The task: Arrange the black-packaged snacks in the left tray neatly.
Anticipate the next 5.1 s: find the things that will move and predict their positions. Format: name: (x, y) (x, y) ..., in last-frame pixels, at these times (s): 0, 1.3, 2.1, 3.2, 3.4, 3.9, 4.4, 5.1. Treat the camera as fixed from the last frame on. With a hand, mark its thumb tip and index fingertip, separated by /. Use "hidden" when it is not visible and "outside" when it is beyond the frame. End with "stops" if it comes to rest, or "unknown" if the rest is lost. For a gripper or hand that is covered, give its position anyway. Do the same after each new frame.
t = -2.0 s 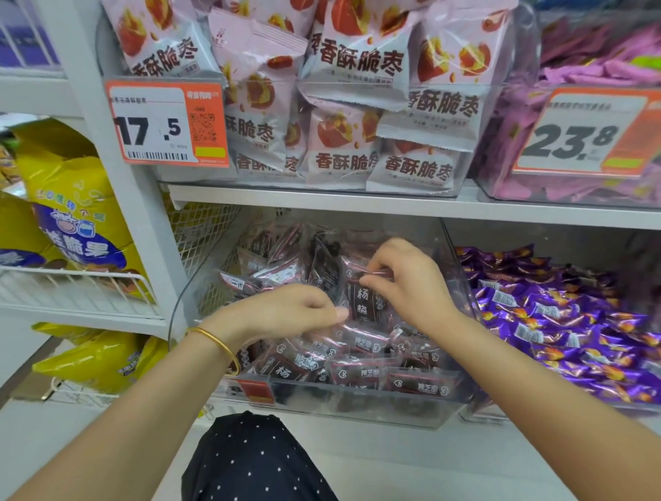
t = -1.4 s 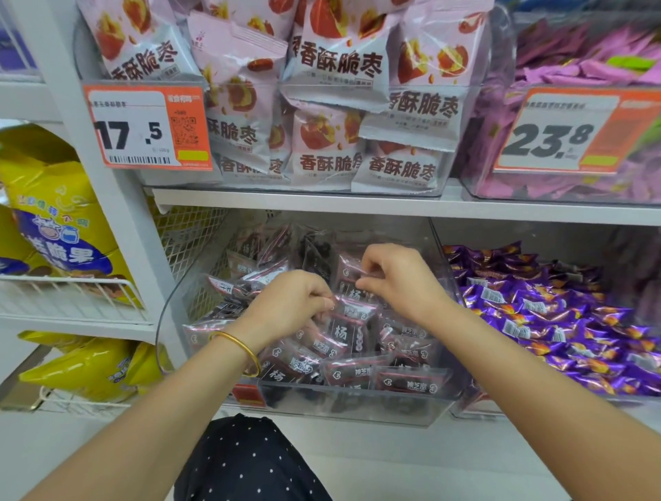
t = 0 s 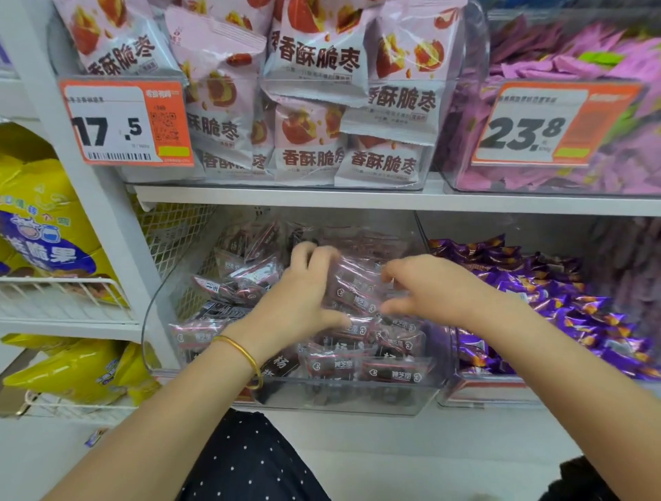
black dried bayberry snack packet: (356, 286) (371, 276) (364, 280) stops
black dried bayberry snack packet: hidden hidden hidden hidden (273, 359) (250, 351) (258, 344) (281, 336)
left hand: (353, 319)/(343, 256) (356, 278)/(360, 260) (344, 281)/(350, 259) (323, 252)/(330, 241) (297, 319)/(305, 310) (246, 337)/(237, 325) (224, 310)/(236, 296) (243, 281)/(239, 286)
right hand: (373, 305)/(384, 276) (394, 350)/(383, 300) (386, 343)/(396, 309) (354, 297)/(354, 296) (329, 335)/(337, 308) (250, 341)/(254, 314) (264, 352)/(289, 357) (258, 236)/(277, 243)

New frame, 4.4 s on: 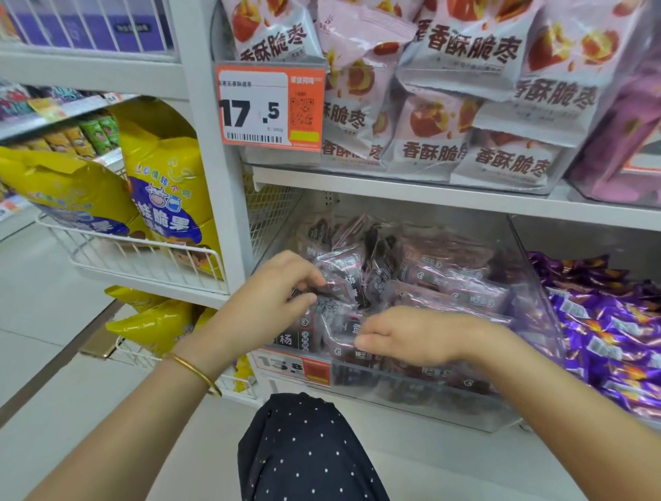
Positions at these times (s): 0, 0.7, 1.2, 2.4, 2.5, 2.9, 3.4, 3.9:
black dried bayberry snack packet: (341, 331) (362, 329) stops
black dried bayberry snack packet: hidden (348, 251) (359, 250) (371, 240) (364, 241) (346, 235) (396, 230) (375, 229)
black dried bayberry snack packet: hidden hidden hidden (329, 260) (322, 264) (323, 267) (358, 259) (358, 268)
left hand: (315, 293)/(328, 282) (331, 268)/(325, 272) (335, 234)/(320, 216) (325, 233)/(337, 245) (316, 228)/(331, 235) (317, 232)/(324, 233) (350, 325)/(317, 274) (309, 263)/(308, 265)
right hand: (352, 340)/(370, 349) (349, 226)/(364, 235) (376, 251)/(373, 230) (388, 226)/(389, 234) (379, 228)/(380, 234) (327, 252)/(353, 223) (380, 235)/(399, 225) (369, 241)/(381, 229)

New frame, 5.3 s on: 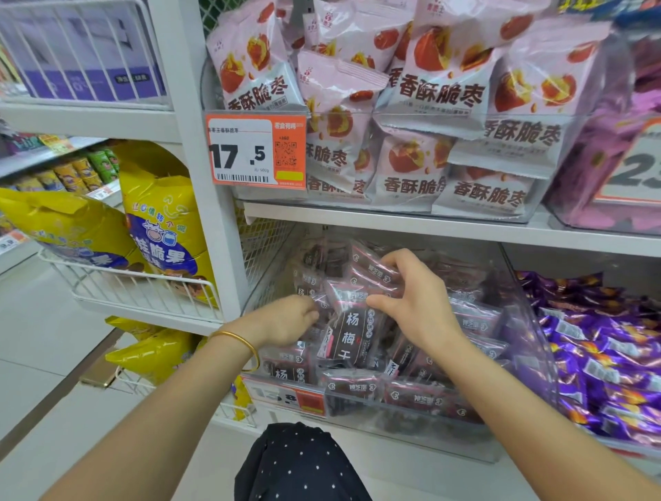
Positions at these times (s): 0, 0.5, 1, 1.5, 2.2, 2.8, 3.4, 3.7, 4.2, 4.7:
black dried bayberry snack packet: (372, 263) (359, 253) (360, 259) (366, 259) (360, 249) (301, 257) (353, 273) (363, 310) (348, 335) (360, 339)
black dried bayberry snack packet: (349, 325) (338, 313) (338, 315) (343, 316) (329, 307) (284, 301) (298, 308) (303, 304) (299, 315) (312, 319)
left hand: (315, 309)/(309, 316) (285, 344)/(282, 352) (296, 321)/(296, 310) (296, 323)/(289, 328) (309, 349)/(299, 356) (308, 326)/(300, 325) (294, 307)/(291, 277) (299, 305)/(303, 239) (282, 303)/(304, 282) (291, 301)/(307, 285)
right hand: (364, 297)/(378, 271) (363, 275)/(369, 262) (368, 283)/(373, 270) (374, 279)/(378, 268) (371, 271)/(376, 265) (314, 278)/(315, 260) (380, 250)/(368, 239) (379, 270)/(367, 275) (339, 316)/(364, 307) (363, 316)/(377, 318)

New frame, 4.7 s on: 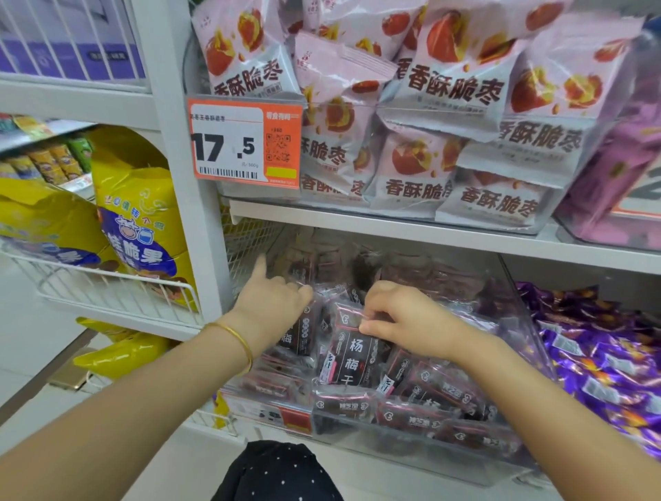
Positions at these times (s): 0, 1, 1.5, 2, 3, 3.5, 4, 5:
black dried bayberry snack packet: (351, 351) (352, 345) (349, 343) (351, 349) (344, 348) (346, 346) (330, 353) (347, 350)
black dried bayberry snack packet: hidden hidden (366, 267) (363, 278) (378, 292) (374, 273) (368, 352) (390, 278)
left hand: (279, 308)/(296, 290) (348, 281)/(362, 268) (351, 316)/(365, 286) (350, 321)/(368, 292) (345, 323)/(372, 273) (348, 320)/(353, 243) (344, 317)/(368, 264) (342, 306)/(363, 288)
right hand: (356, 327)/(371, 329) (360, 316)/(377, 323) (385, 267)/(377, 264) (364, 258)/(348, 260) (364, 263)/(378, 255) (388, 283)/(389, 269) (346, 301)/(361, 278) (418, 292)/(411, 273)

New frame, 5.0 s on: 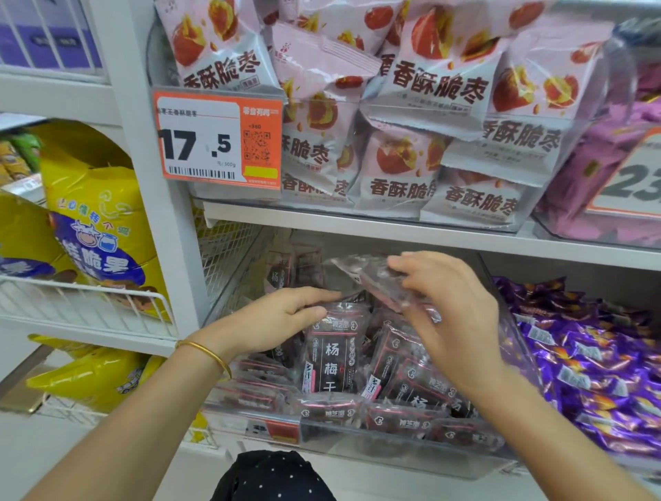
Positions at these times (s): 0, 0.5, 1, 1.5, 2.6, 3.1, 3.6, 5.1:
black dried bayberry snack packet: (378, 281) (344, 258) (343, 264) (340, 258) (337, 255) (337, 255) (337, 255) hidden
black dried bayberry snack packet: hidden hidden hidden hidden hidden hidden (395, 269) (349, 269)
left hand: (326, 309)/(347, 290) (327, 311)/(346, 293) (327, 310)/(346, 291) (329, 311)/(350, 303) (327, 310)/(342, 282) (335, 309)/(346, 287) (345, 283)/(353, 293) (326, 288)/(340, 239)
right hand: (404, 293)/(399, 275) (336, 245)/(336, 243) (339, 237)/(336, 237) (362, 260)/(348, 255) (367, 264)/(360, 262) (356, 276)/(371, 270) (406, 250)/(413, 239) (342, 249)/(342, 248)

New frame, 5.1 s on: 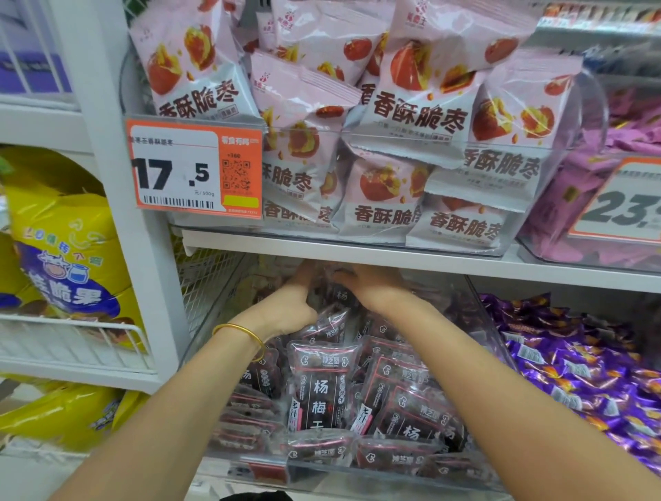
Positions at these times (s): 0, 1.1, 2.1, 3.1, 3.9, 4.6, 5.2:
left hand: (313, 312)/(327, 260) (322, 301)/(333, 306) (325, 318)/(325, 317) (245, 298)/(264, 281) (239, 296)/(264, 283) (245, 306)/(258, 296) (249, 311)/(268, 284)
right hand: (329, 271)/(329, 269) (332, 274)/(335, 271) (342, 288)/(334, 283) (283, 275)/(279, 275) (291, 285)/(292, 290) (282, 292)/(278, 283) (275, 271)/(274, 271)

